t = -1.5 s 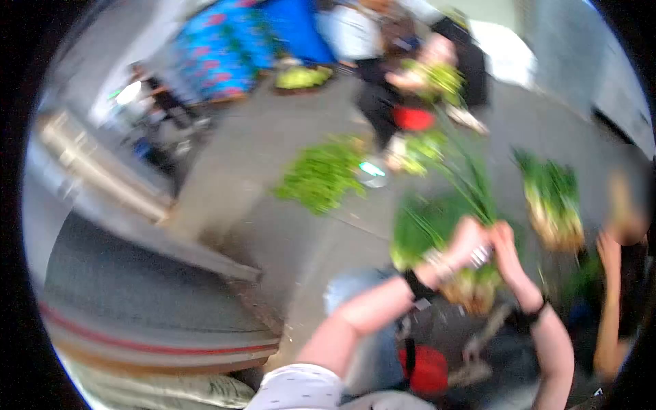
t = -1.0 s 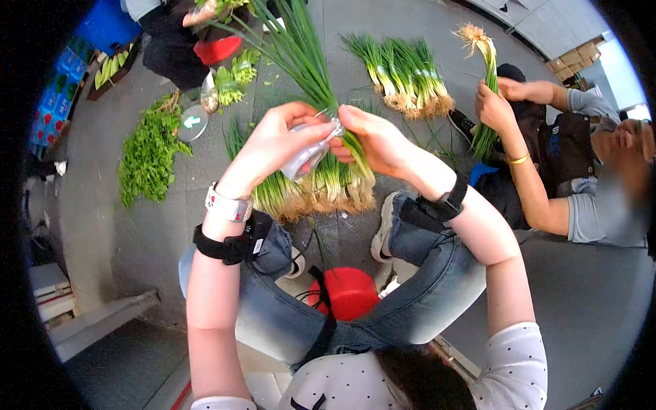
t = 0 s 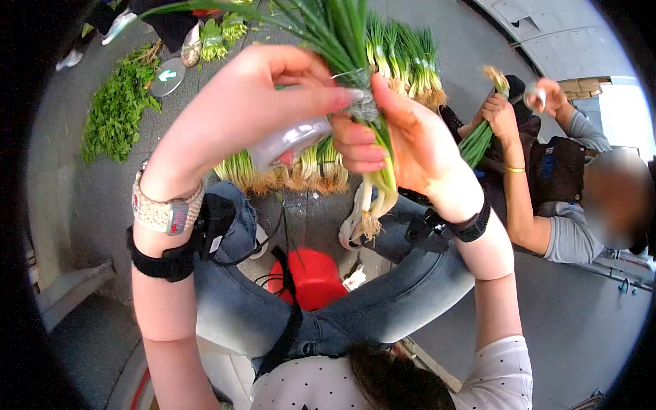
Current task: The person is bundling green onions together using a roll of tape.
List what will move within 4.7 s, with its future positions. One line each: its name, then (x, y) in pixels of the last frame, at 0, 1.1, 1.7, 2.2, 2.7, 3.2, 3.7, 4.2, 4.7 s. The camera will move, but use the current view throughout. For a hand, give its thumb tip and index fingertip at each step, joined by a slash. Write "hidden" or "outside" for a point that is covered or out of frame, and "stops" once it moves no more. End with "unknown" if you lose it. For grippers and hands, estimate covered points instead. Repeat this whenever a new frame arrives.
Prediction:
roll of clear tape: (289, 146) (275, 134) (281, 131) (292, 145) (289, 138) (294, 141) (312, 142) (309, 143) hidden
bunch of green onions: (361, 102) (357, 89) (326, 84) (336, 81) (320, 87) (305, 72) (342, 83) (334, 84) (330, 73)
left hand: (344, 100)/(337, 103) (324, 101)/(319, 85) (320, 90)/(302, 97) (335, 110)/(324, 104) (324, 107)/(323, 92) (323, 88)/(317, 105) (345, 111)/(345, 119) (343, 113)/(345, 131) (330, 115)/(323, 136)
right hand: (379, 69)/(344, 105) (370, 83)/(367, 109) (349, 90)/(332, 93) (357, 83)/(340, 90) (341, 90)/(329, 101) (332, 97)/(332, 112) (362, 78)/(355, 111) (350, 92)/(335, 97) (340, 95)/(338, 100)

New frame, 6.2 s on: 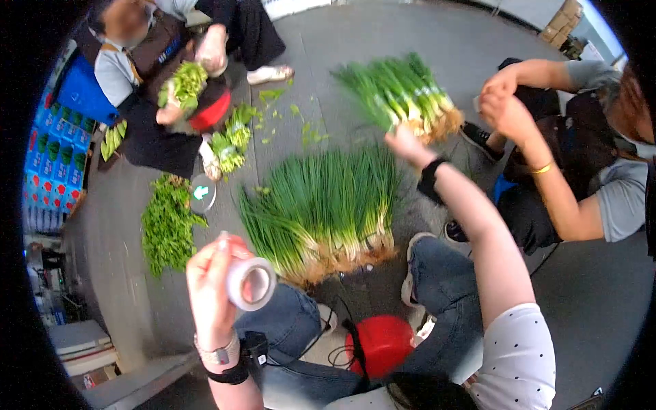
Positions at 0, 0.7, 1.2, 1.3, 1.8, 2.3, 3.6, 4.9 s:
roll of clear tape: (251, 284) (254, 281) (235, 284) (235, 283) (259, 276) (250, 276) hidden (326, 304)
bunch of green onions: hidden hidden hidden hidden (371, 204) (331, 227) (342, 198) (273, 270)
left hand: (221, 239)/(243, 257) (230, 242)/(246, 253) (202, 245)/(225, 256) (205, 245)/(227, 258) (234, 235)/(255, 251) (228, 234)/(247, 248) (327, 267)/(323, 264) (298, 250)/(320, 248)
right hand: (387, 138)/(394, 134) (314, 239)/(317, 235) (308, 238)/(308, 231) (311, 232)/(312, 227) (366, 218)/(373, 216) (326, 246)/(336, 240) (339, 218)/(339, 221) (350, 277)/(314, 270)

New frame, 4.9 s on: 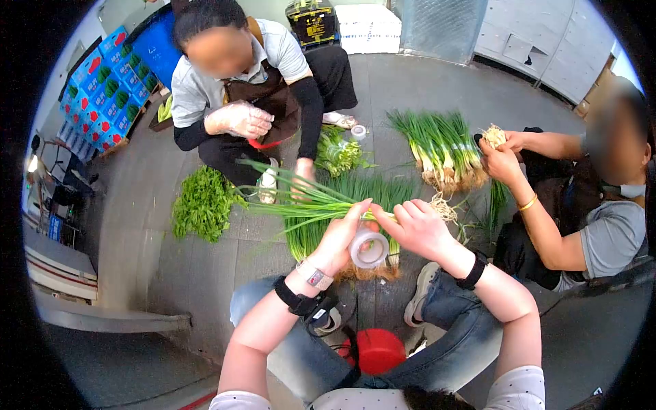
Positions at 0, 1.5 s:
roll of clear tape: (369, 249) (356, 229)
bunch of green onions: (343, 210) (339, 191)
right hand: (394, 225)/(376, 209) (381, 224)/(378, 194)

